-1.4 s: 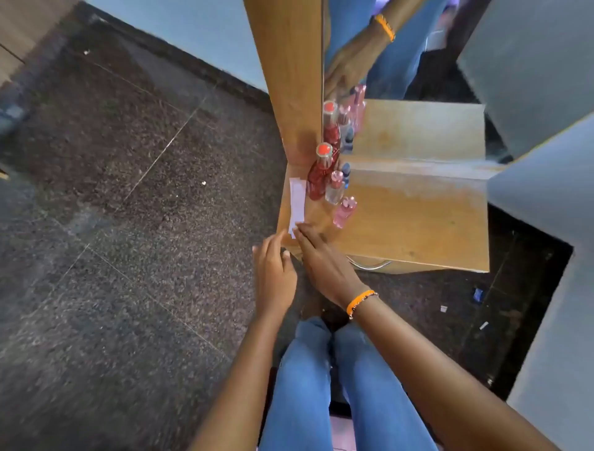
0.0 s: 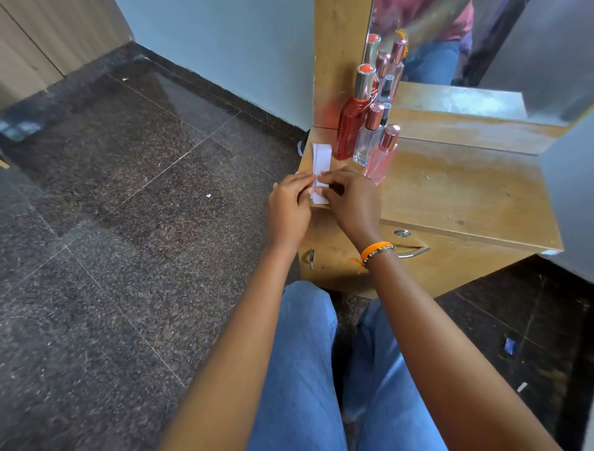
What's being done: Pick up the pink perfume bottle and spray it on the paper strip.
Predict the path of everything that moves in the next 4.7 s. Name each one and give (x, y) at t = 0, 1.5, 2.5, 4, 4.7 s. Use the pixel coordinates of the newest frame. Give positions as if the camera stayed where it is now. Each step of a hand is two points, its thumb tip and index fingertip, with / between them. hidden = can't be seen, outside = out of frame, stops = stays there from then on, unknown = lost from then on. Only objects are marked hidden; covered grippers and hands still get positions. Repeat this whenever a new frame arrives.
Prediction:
pink perfume bottle: (379, 161) (379, 164) (401, 179) (474, 179) (477, 199)
metallic pink bottle cap: (391, 135) (389, 137) (460, 125) hidden hidden
white paper strip: (321, 172) (414, 184) (421, 185) (424, 191) (416, 185)
left hand: (307, 192)/(314, 176) (385, 175)/(370, 150) (402, 170)/(412, 156) (422, 176)/(418, 162) (422, 162)/(427, 147)
right hand: (321, 185)/(320, 175) (409, 201)/(410, 197) (461, 124)/(456, 110) (467, 179)/(502, 129) (496, 173)/(460, 154)

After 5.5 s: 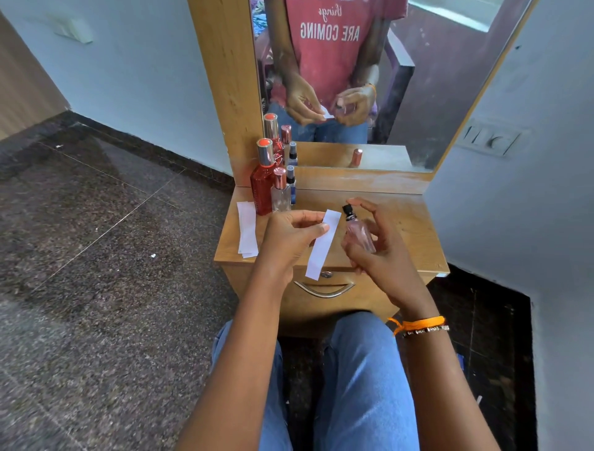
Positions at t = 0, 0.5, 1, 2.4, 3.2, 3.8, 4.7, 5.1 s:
pink perfume bottle: (359, 234) (354, 241) (365, 233) (336, 232) (333, 223) (334, 224) (346, 202) (332, 202)
metallic pink bottle cap: hidden hidden hidden hidden (345, 189) (341, 200) (364, 178) (343, 179)
left hand: (325, 225)/(327, 213) (330, 230)/(331, 218) (325, 230)/(319, 213) (335, 226)/(334, 212) (331, 216)/(332, 201) (330, 217)/(335, 202) (308, 248)/(317, 229) (316, 248)/(321, 231)
right hand: (344, 243)/(349, 198) (345, 252)/(341, 211) (348, 235)/(361, 201) (367, 238)/(352, 218) (344, 195)/(346, 175) (340, 209)/(334, 181) (348, 200)/(362, 194) (330, 201)/(345, 196)

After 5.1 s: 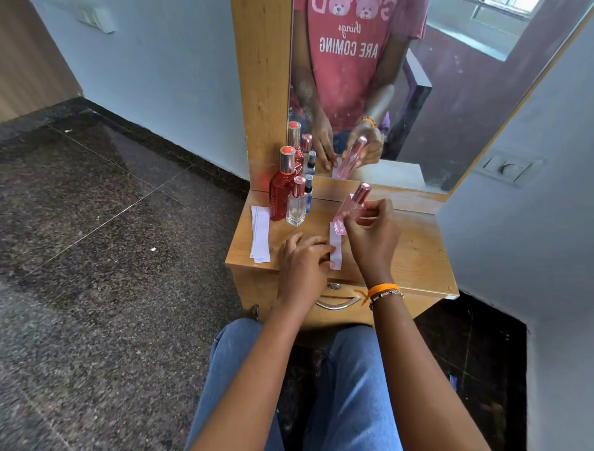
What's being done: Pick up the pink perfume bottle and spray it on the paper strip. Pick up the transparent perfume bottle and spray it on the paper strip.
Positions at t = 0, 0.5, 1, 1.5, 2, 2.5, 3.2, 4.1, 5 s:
transparent perfume bottle: (296, 208) (296, 208) (296, 208) (296, 208) (296, 208) (296, 208) (297, 202) (302, 231) (285, 221)
metallic pink bottle cap: (361, 192) (347, 195) stops
metallic rose bottle cap: (299, 186) (299, 186) (299, 186) (299, 186) (299, 186) (299, 186) (299, 186) (311, 202) (319, 239)
white paper strip: hidden hidden (261, 232) (260, 229) (266, 227) (275, 234) (284, 239) (288, 256) (288, 256)
left hand: (328, 258)/(334, 242) (325, 257)/(332, 244) (250, 241)/(253, 227) (250, 246)/(255, 233) (253, 246)/(254, 231) (252, 223)/(254, 220) (278, 229)/(277, 222) (297, 207)/(304, 197) (294, 215)/(292, 205)
right hand: (345, 213)/(361, 210) (330, 217)/(353, 212) (269, 241)/(273, 245) (266, 230)/(268, 238) (275, 230)/(274, 227) (280, 236)/(282, 246) (297, 204)/(303, 187) (301, 225)/(306, 204) (322, 244)/(318, 231)

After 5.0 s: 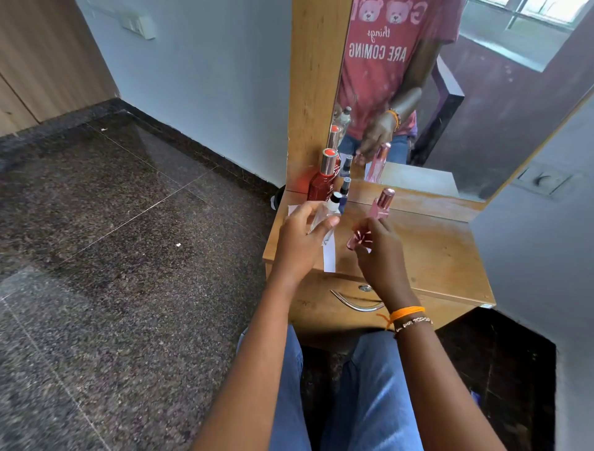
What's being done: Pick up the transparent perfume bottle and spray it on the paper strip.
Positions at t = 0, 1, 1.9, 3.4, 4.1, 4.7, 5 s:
transparent perfume bottle: (325, 220) (364, 236) (370, 245) (361, 243) (391, 260) (422, 248) (411, 233)
white paper strip: (329, 252) (331, 246) (339, 231) (346, 266) (361, 272) (397, 269) (397, 257)
left hand: (335, 215)/(332, 206) (322, 234)/(324, 217) (331, 226)/(333, 222) (341, 246)/(347, 231) (353, 255)/(359, 237) (360, 241)/(362, 234) (353, 248)/(347, 228)
right hand: (357, 245)/(354, 232) (354, 248)/(375, 209) (368, 243)/(373, 197) (361, 253)/(348, 218) (367, 248)/(391, 234) (396, 247)/(423, 240) (398, 238)/(420, 228)

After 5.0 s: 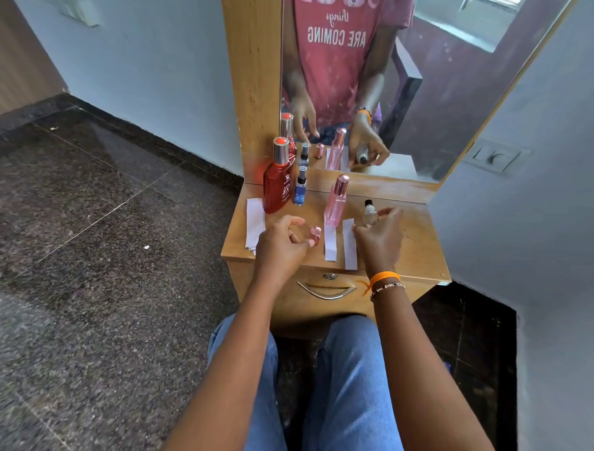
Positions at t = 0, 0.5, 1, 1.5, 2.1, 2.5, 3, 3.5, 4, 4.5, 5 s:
transparent perfume bottle: (370, 219) (364, 217) (348, 249) (358, 254) (359, 247) (363, 232) (353, 208) stops
metallic rose bottle cap: (315, 234) (314, 232) (326, 210) (361, 224) (371, 217) (379, 207) (364, 187) stops
left hand: (312, 238)/(306, 217) (318, 237)/(317, 224) (333, 209)/(335, 208) (326, 226)/(338, 218) (365, 257)/(363, 239) (351, 248)/(345, 222) (352, 257)/(358, 241) (353, 258)/(356, 239) (247, 238)/(249, 217) (244, 243)/(249, 223) (248, 245)/(251, 223)
right hand: (359, 224)/(379, 212) (360, 218)/(379, 206) (333, 251)/(359, 218) (349, 237)/(360, 212) (356, 228)/(373, 201) (365, 231)/(382, 195) (357, 210)/(371, 173) (358, 210)/(372, 174) (286, 224)/(283, 228) (258, 219)/(266, 215) (265, 217)/(265, 216)

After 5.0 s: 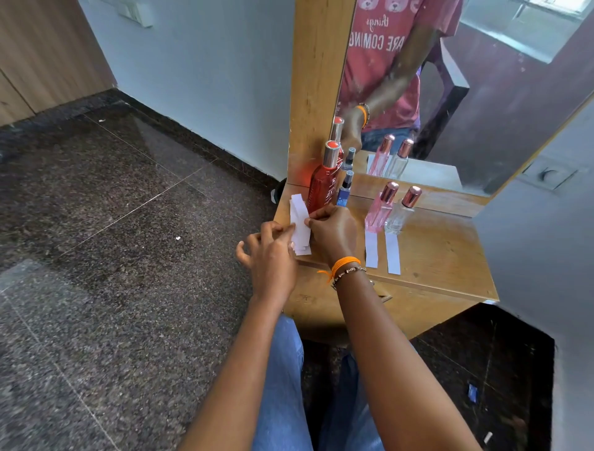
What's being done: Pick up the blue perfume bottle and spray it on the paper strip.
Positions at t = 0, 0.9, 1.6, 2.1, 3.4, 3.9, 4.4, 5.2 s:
small blue perfume bottle: (343, 192) (343, 192) (344, 186) (348, 215) (341, 254) (332, 234) (422, 246) (456, 257)
small clear plastic cap: (349, 177) (349, 177) (355, 188) (361, 198) (388, 222) (348, 242) stops
white paper strip: (301, 223) (415, 262) (420, 261) (420, 261) (420, 261) (420, 261) (420, 261) hidden
left hand: (289, 244)/(293, 223) (361, 254)/(370, 233) (313, 233)/(328, 212) (346, 226)/(356, 202) (347, 234)/(365, 243) (335, 221)/(344, 207) (393, 240)/(404, 229) (421, 256)/(424, 242)
right hand: (307, 219)/(307, 217) (414, 262)/(414, 258) (349, 195)/(355, 170) (348, 215)/(355, 204) (384, 223)/(382, 212) (363, 238)/(358, 215) (412, 257)/(426, 233) (455, 256)/(446, 240)

